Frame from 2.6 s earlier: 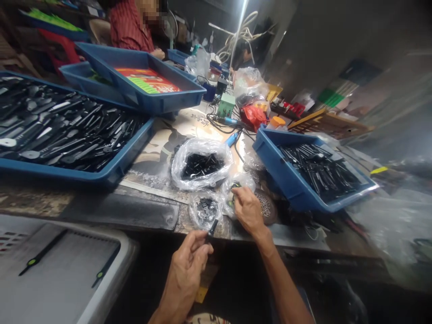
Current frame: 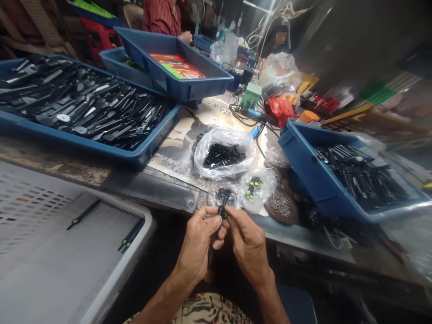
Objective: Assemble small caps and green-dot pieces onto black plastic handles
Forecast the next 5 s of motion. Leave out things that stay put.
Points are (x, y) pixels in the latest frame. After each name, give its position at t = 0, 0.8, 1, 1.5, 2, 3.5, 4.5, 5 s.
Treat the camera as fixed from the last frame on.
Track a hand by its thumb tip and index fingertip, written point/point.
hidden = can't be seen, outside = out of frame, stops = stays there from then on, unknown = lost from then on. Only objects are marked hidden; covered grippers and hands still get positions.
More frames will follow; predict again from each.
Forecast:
black plastic handle: (217, 227) (223, 218) stops

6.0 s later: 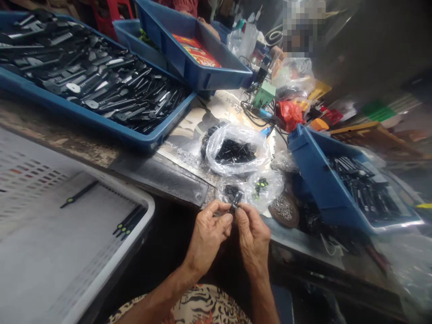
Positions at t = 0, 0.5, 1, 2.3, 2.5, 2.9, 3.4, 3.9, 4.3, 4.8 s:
black plastic handle: (232, 212) (231, 212) (232, 211) (231, 213) (232, 213) (234, 210) (233, 204) (220, 216) stops
green-dot piece: (236, 206) (236, 208) (236, 206) (234, 208) (236, 210) (237, 206) (237, 200) (231, 196) stops
left hand: (232, 214)/(231, 214) (232, 213)/(232, 212) (231, 213)/(232, 212) (231, 216)/(231, 213) (232, 217)/(232, 215) (234, 214)/(233, 213) (233, 206)/(231, 205) (228, 202)/(223, 198) (224, 200)/(219, 197) (225, 201)/(223, 197)
right hand: (240, 210)/(234, 208) (238, 214)/(236, 205) (237, 215)/(237, 203) (238, 213)/(234, 211) (241, 212)/(236, 223) (241, 206)/(240, 226) (241, 194)/(240, 219) (235, 187)/(241, 215) (239, 196)/(236, 193) (232, 199)/(232, 191)

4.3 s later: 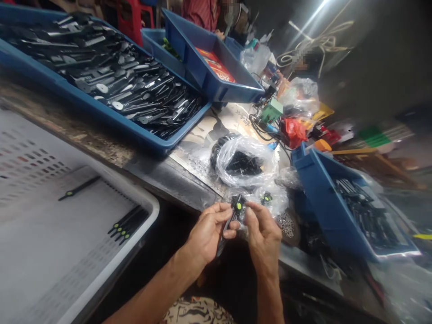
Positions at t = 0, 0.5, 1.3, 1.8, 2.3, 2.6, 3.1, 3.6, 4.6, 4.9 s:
black plastic handle: (227, 225) (228, 224) (228, 224) (228, 224) (228, 224) (231, 218) (239, 213) stops
left hand: (233, 212)/(229, 208) (234, 213)/(234, 208) (235, 211)/(233, 208) (236, 211)/(233, 209) (235, 213)/(232, 208) (237, 211)/(235, 210) (237, 217)/(239, 215) stops
right hand: (250, 210)/(245, 206) (242, 212)/(242, 203) (248, 212)/(245, 203) (244, 211)/(247, 204) (243, 211)/(242, 202) (242, 215)/(240, 204) (246, 217)/(245, 209) (245, 217)/(242, 211) (243, 214)/(242, 210) (241, 217)/(244, 212)

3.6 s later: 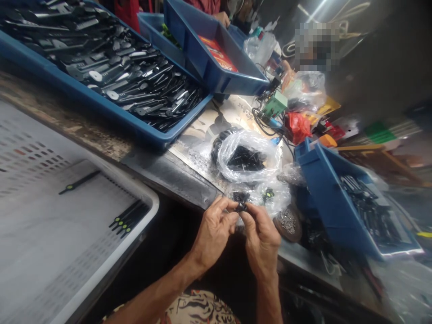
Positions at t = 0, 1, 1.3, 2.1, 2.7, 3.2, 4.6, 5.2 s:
black plastic handle: (239, 209) (240, 209) (241, 210) (241, 210) (228, 220) (229, 217) (227, 218) (244, 226)
green-dot piece: (243, 206) (243, 206) (245, 206) (244, 208) (240, 202) (241, 201) (239, 199) (253, 210)
left hand: (237, 213)/(240, 212) (239, 213)/(241, 212) (238, 215)/(242, 213) (241, 213)/(242, 211) (237, 207)/(231, 205) (238, 207)/(234, 205) (235, 204)/(235, 204) (255, 213)/(250, 211)
right hand: (246, 213)/(243, 207) (244, 210)/(244, 206) (242, 213)/(246, 208) (251, 204)/(245, 222) (256, 203)/(247, 200) (254, 210)/(244, 204) (248, 200)/(239, 197) (258, 216)/(253, 202)

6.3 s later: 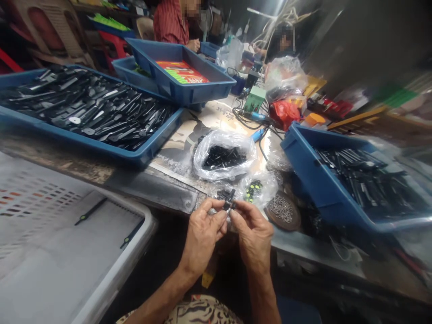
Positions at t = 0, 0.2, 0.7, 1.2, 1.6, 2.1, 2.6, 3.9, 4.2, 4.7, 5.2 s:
black plastic handle: (226, 208) (225, 208) (222, 208) (215, 203) (211, 201) (210, 201) (215, 201) (205, 209) stops
green-dot piece: (232, 205) (231, 205) (228, 205) (219, 200) (216, 198) (215, 198) (218, 197) (213, 191) (212, 191) (214, 191) (216, 191)
left hand: (228, 210)/(227, 211) (227, 212)/(226, 212) (223, 212)/(224, 210) (213, 206)/(215, 205) (209, 204)/(211, 204) (209, 203)/(212, 202) (214, 204)/(215, 202) (210, 195)/(207, 196) stops
right hand: (232, 211)/(233, 204) (230, 212)/(231, 203) (228, 211)/(229, 204) (223, 207)/(219, 199) (217, 206)/(217, 196) (215, 203)/(216, 197) (222, 201)/(218, 201) (225, 183)/(220, 199) (217, 196)/(212, 187) (217, 193)/(216, 192) (226, 184)/(222, 191)

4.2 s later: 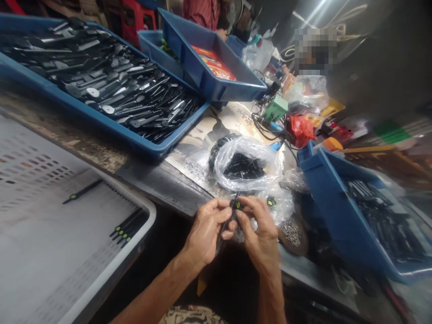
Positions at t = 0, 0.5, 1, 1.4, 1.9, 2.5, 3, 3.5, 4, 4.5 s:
black plastic handle: (226, 223) (227, 222) (228, 222) (228, 222) (230, 223) (247, 219) (253, 222) (243, 228) (249, 238) (249, 242)
green-dot piece: (238, 204) (238, 204) (239, 204) (239, 204) (239, 206) (252, 217) (256, 218) (245, 211) (249, 219) (246, 224)
left hand: (236, 210)/(230, 208) (236, 210)/(233, 208) (235, 209)/(231, 208) (237, 209)/(233, 207) (237, 209)/(234, 208) (245, 225)/(255, 219) (251, 226)/(255, 222) (248, 219)/(244, 216) (251, 239)/(249, 236) (247, 242)/(244, 243)
right hand: (243, 211)/(238, 199) (241, 207)/(238, 205) (252, 199)/(244, 204) (260, 207)/(243, 207) (258, 212)/(244, 219) (253, 221)/(250, 215) (261, 220)/(258, 229) (241, 241)/(243, 218) (250, 253)/(253, 226) (257, 260)/(256, 231)

